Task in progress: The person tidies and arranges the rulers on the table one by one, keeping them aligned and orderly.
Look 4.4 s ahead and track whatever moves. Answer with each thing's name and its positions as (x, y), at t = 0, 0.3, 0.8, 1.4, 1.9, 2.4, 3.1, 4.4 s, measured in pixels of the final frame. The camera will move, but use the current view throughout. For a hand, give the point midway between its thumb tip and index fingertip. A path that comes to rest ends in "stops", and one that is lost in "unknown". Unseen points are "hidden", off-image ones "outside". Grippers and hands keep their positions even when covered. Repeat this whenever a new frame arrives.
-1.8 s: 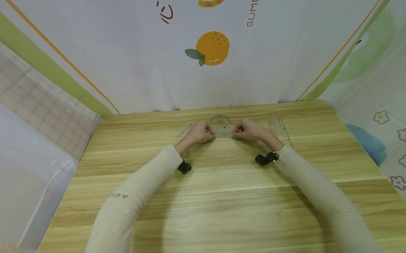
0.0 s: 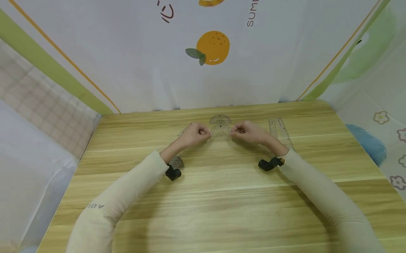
clear plastic protractor: (220, 131) (219, 131) (217, 132) (212, 135) (209, 136) (206, 138) (202, 145) (197, 156)
left hand: (207, 137) (206, 138) (204, 139) (199, 142) (195, 143) (192, 146) (188, 152) (184, 164)
right hand: (228, 136) (228, 136) (225, 137) (221, 139) (218, 141) (215, 143) (211, 149) (207, 161)

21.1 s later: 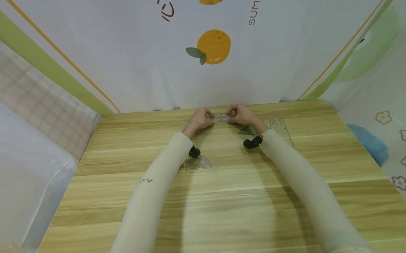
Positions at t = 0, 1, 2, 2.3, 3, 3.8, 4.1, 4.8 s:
gray-tinted clear protractor: (221, 119) (221, 119) (221, 116) (220, 115) (220, 120) (221, 127) (221, 128) (221, 135)
left hand: (211, 120) (210, 124) (208, 121) (208, 121) (207, 127) (207, 133) (207, 136) (207, 142)
right hand: (224, 118) (229, 123) (225, 120) (225, 120) (226, 125) (229, 130) (229, 133) (230, 140)

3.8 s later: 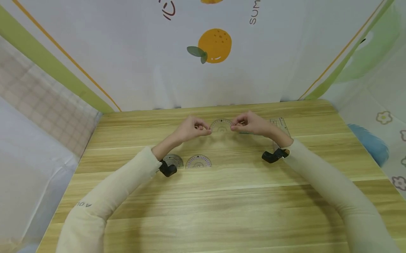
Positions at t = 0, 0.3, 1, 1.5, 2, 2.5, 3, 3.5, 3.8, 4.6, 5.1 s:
gray-tinted clear protractor: (221, 126) (221, 127) (221, 134) (222, 141) (222, 147) (222, 149) (223, 151) (224, 154) (224, 155) stops
left hand: (208, 132) (208, 135) (207, 141) (207, 148) (209, 153) (209, 155) (209, 156) (209, 160) (210, 161) stops
right hand: (229, 129) (230, 132) (230, 139) (231, 147) (232, 152) (231, 153) (232, 155) (232, 157) stops

